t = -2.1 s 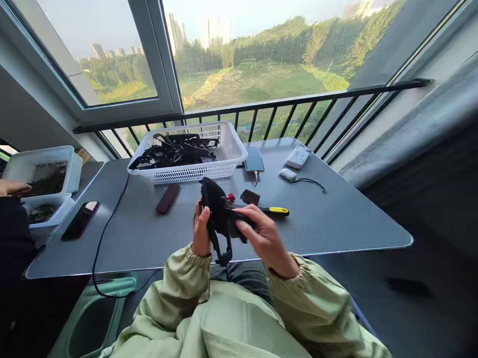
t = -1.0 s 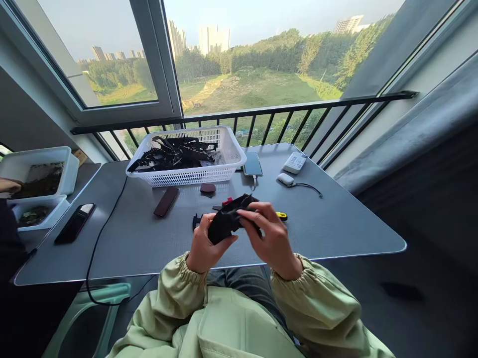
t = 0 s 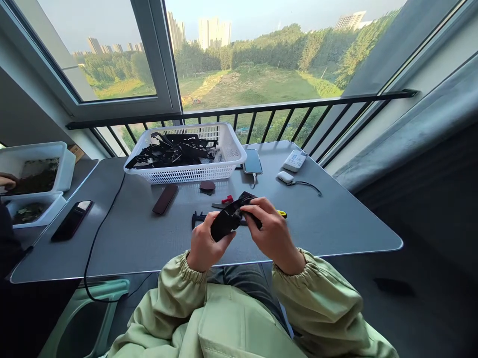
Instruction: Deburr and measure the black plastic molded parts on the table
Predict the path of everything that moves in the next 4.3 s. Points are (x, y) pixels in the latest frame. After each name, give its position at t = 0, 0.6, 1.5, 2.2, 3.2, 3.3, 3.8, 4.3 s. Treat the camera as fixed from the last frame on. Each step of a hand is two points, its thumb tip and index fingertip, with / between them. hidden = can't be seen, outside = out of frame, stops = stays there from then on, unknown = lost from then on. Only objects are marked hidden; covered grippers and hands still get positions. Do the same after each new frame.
black plastic molded frame: (229, 218) (231, 218) (226, 218) (223, 224) (217, 219) (214, 219) (218, 216) (217, 213)
black abrasive cloth: (252, 218) (256, 211) (250, 217) (256, 212) (238, 228) (239, 228) (237, 227) (238, 236)
left hand: (234, 232)/(225, 217) (234, 234)/(227, 219) (234, 233)/(226, 216) (227, 227)/(218, 215) (209, 209)/(211, 209) (207, 210)/(207, 209) (216, 216)/(213, 216) (217, 218)/(211, 217)
right hand: (245, 211)/(237, 211) (249, 207)/(239, 208) (243, 214)/(233, 214) (249, 208)/(243, 208) (229, 223)/(224, 222) (230, 223)/(224, 224) (227, 220)/(223, 220) (230, 225)/(222, 222)

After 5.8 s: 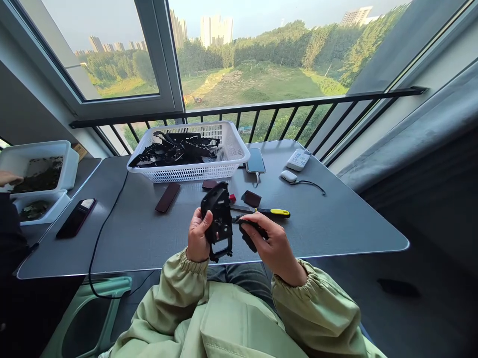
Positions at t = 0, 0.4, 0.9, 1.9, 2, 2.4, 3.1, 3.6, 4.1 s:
black plastic molded frame: (219, 219) (225, 221) (222, 215) (228, 211) (228, 212) (230, 222) (228, 228) (225, 228) (220, 222)
black abrasive cloth: (252, 233) (250, 225) (240, 229) (245, 226) (244, 228) (259, 216) (257, 230) (249, 240) (241, 244)
left hand: (214, 210)/(213, 210) (219, 213)/(217, 213) (218, 216)/(216, 217) (229, 221)/(227, 219) (229, 221)/(226, 218) (225, 217)/(223, 218) (215, 211)/(218, 214) (210, 209)/(217, 212) (204, 205)/(209, 211)
right hand: (244, 221)/(239, 221) (239, 215)/(236, 216) (230, 222)/(225, 222) (237, 216)/(223, 216) (237, 215)/(224, 214) (253, 204)/(244, 203) (243, 209)/(244, 212) (238, 216)/(242, 217) (235, 229)/(227, 218)

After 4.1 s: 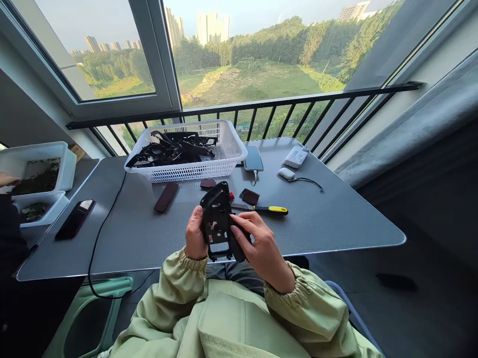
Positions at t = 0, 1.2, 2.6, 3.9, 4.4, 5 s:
left hand: (202, 204)/(207, 209) (202, 207)/(209, 211) (199, 203)/(206, 205) (214, 207)/(215, 208) (217, 209)/(219, 212) (202, 203)/(208, 207)
right hand: (233, 228)/(225, 217) (235, 229)/(235, 236) (229, 235)/(225, 237) (230, 239)/(214, 238) (234, 233)/(218, 228) (231, 239)/(215, 234)

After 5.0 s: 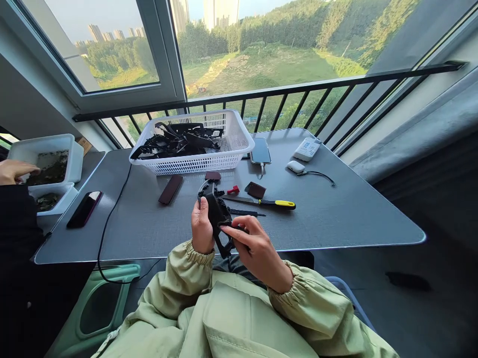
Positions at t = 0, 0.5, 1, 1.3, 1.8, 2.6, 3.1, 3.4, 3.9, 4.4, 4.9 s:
black abrasive cloth: (238, 236) (249, 233) (250, 228) (251, 232) (256, 229) (230, 247) (237, 252) (237, 254) (257, 235) (247, 262) (250, 275)
left hand: (206, 195)/(212, 200) (209, 199)/(218, 199) (207, 197)/(222, 198) (209, 197)/(223, 200) (206, 194)/(218, 206) (205, 194)/(212, 200) (194, 195)/(201, 200) (194, 194)/(201, 203) (191, 193)/(200, 203) (193, 193)/(204, 205) (192, 192)/(208, 201)
right hand: (236, 231)/(219, 227) (243, 229)/(228, 220) (244, 224)/(232, 203) (244, 230)/(227, 214) (250, 224)/(232, 211) (235, 245)/(214, 248) (241, 249)/(222, 243) (237, 249)/(219, 239) (253, 232)/(242, 227) (240, 251)/(228, 250) (250, 263)/(232, 263)

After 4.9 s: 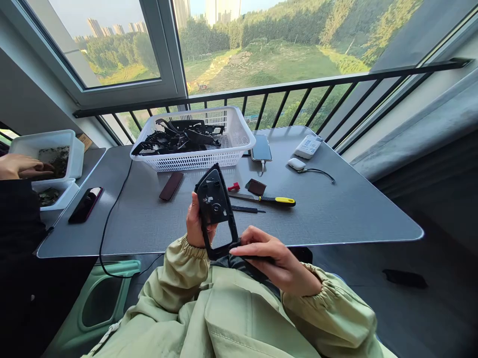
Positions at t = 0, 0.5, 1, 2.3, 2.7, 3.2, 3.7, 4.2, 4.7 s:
black plastic molded frame: (216, 210) (216, 209) (217, 210) (197, 209) (200, 218) (215, 228) (220, 234) (220, 234) (213, 213)
black caliper: (238, 209) (238, 209) (238, 209) (238, 209) (217, 214) (246, 188) (238, 207) (239, 207) (257, 191)
black abrasive cloth: (251, 263) (255, 248) (254, 247) (240, 173) (241, 166) stops
left hand: (193, 188)/(209, 197) (194, 188)/(211, 195) (197, 189)/(213, 196) (189, 196)/(190, 194) (195, 203)/(196, 197) (208, 205)/(217, 208) (216, 210)/(226, 213) (216, 210)/(226, 214) (208, 205)/(208, 198)
right hand: (250, 256)/(232, 256) (244, 238)/(240, 243) (246, 240)/(237, 245) (234, 188)/(232, 176) (222, 212)/(219, 207) (256, 199)/(255, 189) (251, 219)/(246, 200) (250, 221)/(246, 202) (262, 205)/(261, 193)

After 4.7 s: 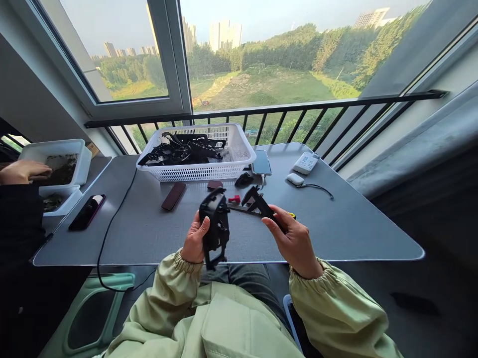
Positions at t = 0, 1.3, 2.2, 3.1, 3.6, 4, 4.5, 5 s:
black plastic molded frame: (215, 225) (211, 211) (204, 214) (197, 229) (200, 230) (226, 242) (234, 243) (232, 232)
black caliper: (261, 205) (248, 218) (258, 215) (247, 222) (245, 217) (268, 214) (258, 212) (253, 214)
left hand: (211, 216)/(211, 210) (220, 222)/(213, 212) (224, 227)/(218, 212) (230, 230)/(225, 219) (230, 229)/(227, 219) unknown
right hand: (263, 218)/(262, 207) (253, 234)/(253, 215) (260, 229)/(260, 215) (248, 235)/(247, 219) (249, 229)/(241, 214) (269, 221)/(251, 206) (254, 223)/(252, 207) (252, 225)/(253, 210)

